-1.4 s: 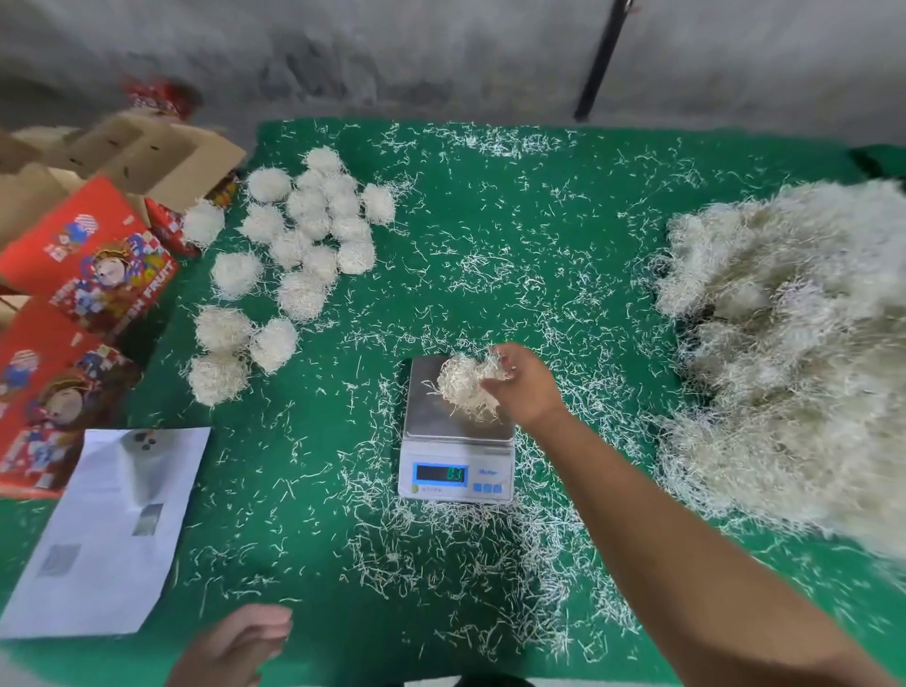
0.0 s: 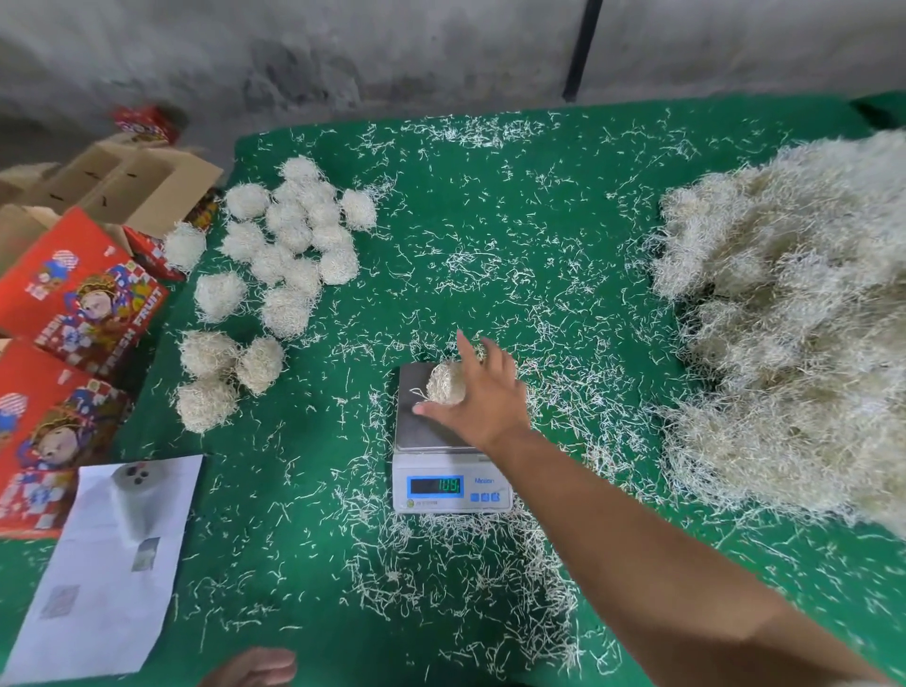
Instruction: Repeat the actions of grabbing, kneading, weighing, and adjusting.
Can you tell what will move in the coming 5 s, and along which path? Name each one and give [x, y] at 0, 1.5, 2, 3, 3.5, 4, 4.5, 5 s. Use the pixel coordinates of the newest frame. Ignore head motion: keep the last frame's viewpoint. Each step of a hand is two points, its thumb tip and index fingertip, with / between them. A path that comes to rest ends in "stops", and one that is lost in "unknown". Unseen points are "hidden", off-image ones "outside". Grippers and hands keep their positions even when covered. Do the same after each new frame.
ball of white shredded paper: [452, 384] [535, 424] [549, 434] [434, 435] [437, 453] [582, 445] [574, 458] [569, 447]

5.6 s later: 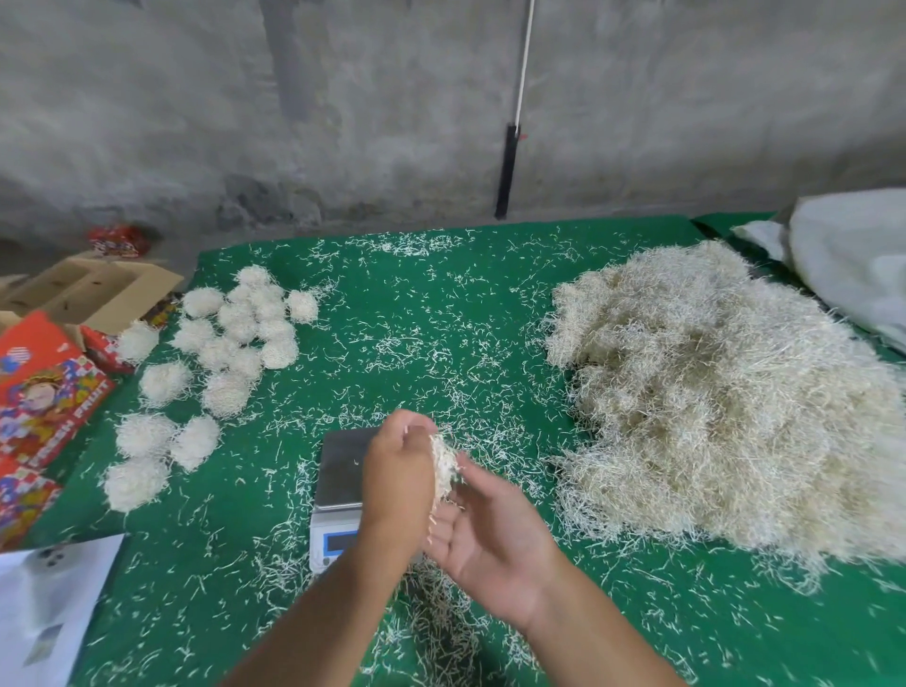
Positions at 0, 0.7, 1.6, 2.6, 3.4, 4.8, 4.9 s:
ball of white shredded paper: [439, 467] [372, 484] [368, 460] stops
left hand: [417, 426]/[436, 433] [369, 498]/[350, 454] [133, 620]/[142, 626] [185, 603]/[202, 595] [189, 623]/[206, 612] [289, 589]/[302, 583] [280, 591]/[293, 583]
right hand: [445, 459]/[413, 475] [381, 476]/[375, 479] [375, 441]/[390, 464] [426, 462]/[422, 463] [516, 528]/[527, 518] [424, 401]/[426, 416] [376, 414]/[378, 427]

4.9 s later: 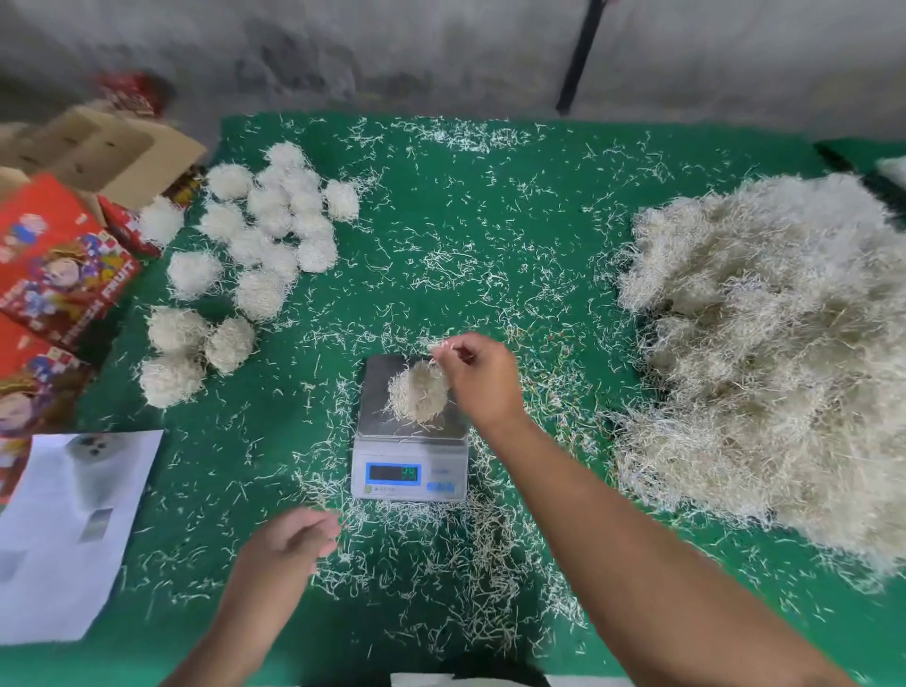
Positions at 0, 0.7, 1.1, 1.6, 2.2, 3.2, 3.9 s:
ball of white shredded paper: [418, 392] [418, 392] [418, 392] [404, 395] [426, 484] [606, 456] [656, 522]
left hand: [327, 528]/[341, 522] [264, 533]/[279, 528] [262, 556]/[272, 552] [159, 603]/[178, 606] [359, 432]/[374, 416] [567, 401]/[610, 357] [605, 445]/[647, 451]
right hand: [438, 352]/[439, 367] [490, 391]/[481, 392] [377, 385]/[396, 322] [394, 408]/[401, 392] [428, 445]/[390, 438] [638, 460]/[576, 457] [685, 431]/[651, 445]

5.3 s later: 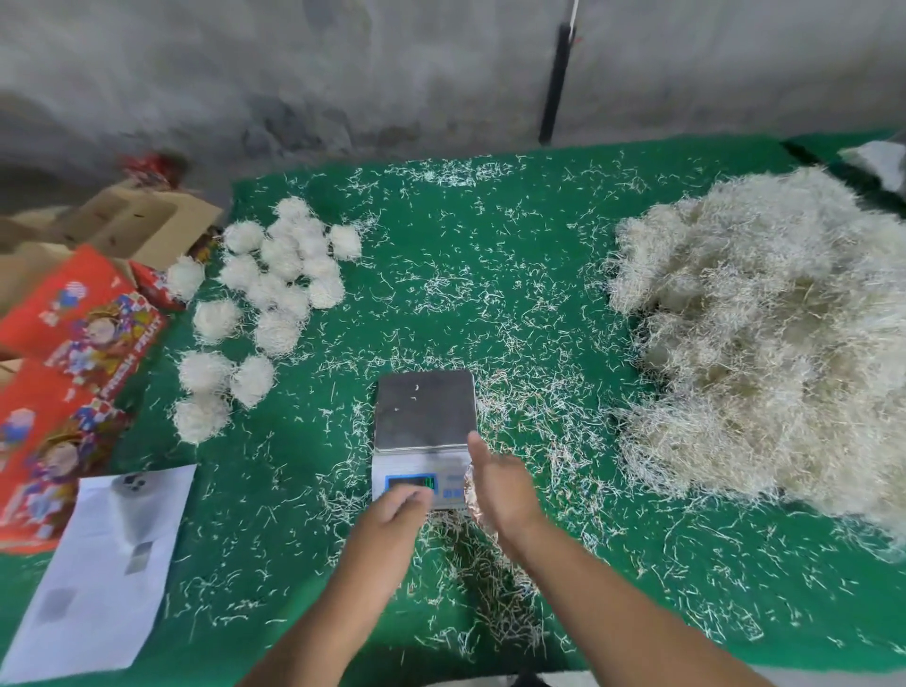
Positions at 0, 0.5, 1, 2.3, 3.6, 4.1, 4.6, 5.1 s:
ball of white shredded paper: [473, 492] [367, 424] [425, 317] hidden hidden hidden [357, 259] [357, 259]
left hand: [426, 495]/[437, 491] [155, 592]/[175, 582] [313, 447]/[320, 433] unknown
right hand: [473, 427]/[466, 478] [380, 435]/[372, 413] [418, 328]/[435, 304] unknown

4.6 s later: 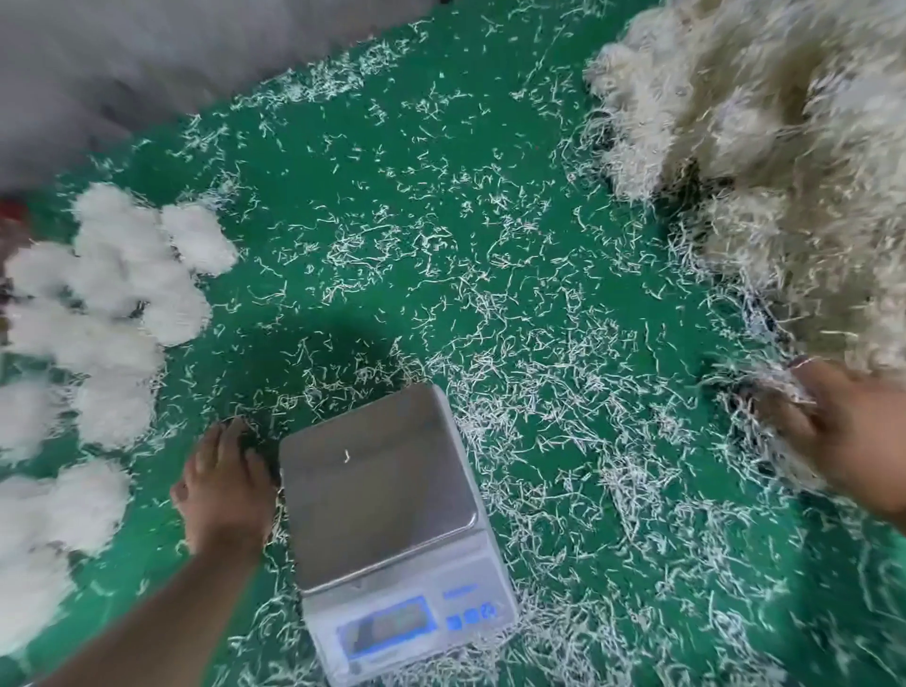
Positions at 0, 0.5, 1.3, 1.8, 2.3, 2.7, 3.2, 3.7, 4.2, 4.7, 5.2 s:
clump of white shredded paper: hidden [812, 330] hidden hidden hidden outside outside outside hidden hidden hidden

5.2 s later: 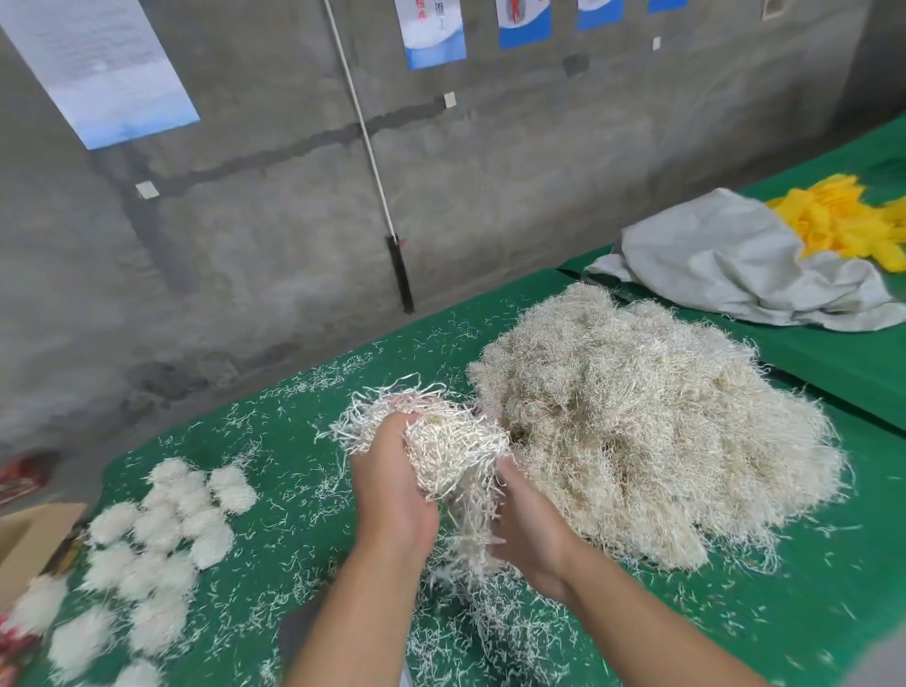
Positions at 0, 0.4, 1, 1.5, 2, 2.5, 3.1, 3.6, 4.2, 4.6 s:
clump of white shredded paper: [439, 446] [446, 432] [467, 484] [449, 490] [466, 559] [411, 612] [418, 667] [330, 606] [319, 621] [319, 621]
left hand: [421, 403]/[407, 409] [422, 394]/[427, 393] [490, 450]/[461, 474] [454, 475]/[468, 498] [470, 549]/[456, 493] [391, 555]/[389, 615] [381, 629]/[406, 614] outside outside outside
right hand: [505, 447]/[497, 457] [507, 477]/[479, 492] [458, 430]/[458, 436] [503, 426]/[454, 435] [470, 533]/[453, 542] [434, 556]/[370, 603] [402, 650]/[403, 644] [325, 607]/[349, 574] [354, 584]/[364, 569] [388, 609]/[388, 605]

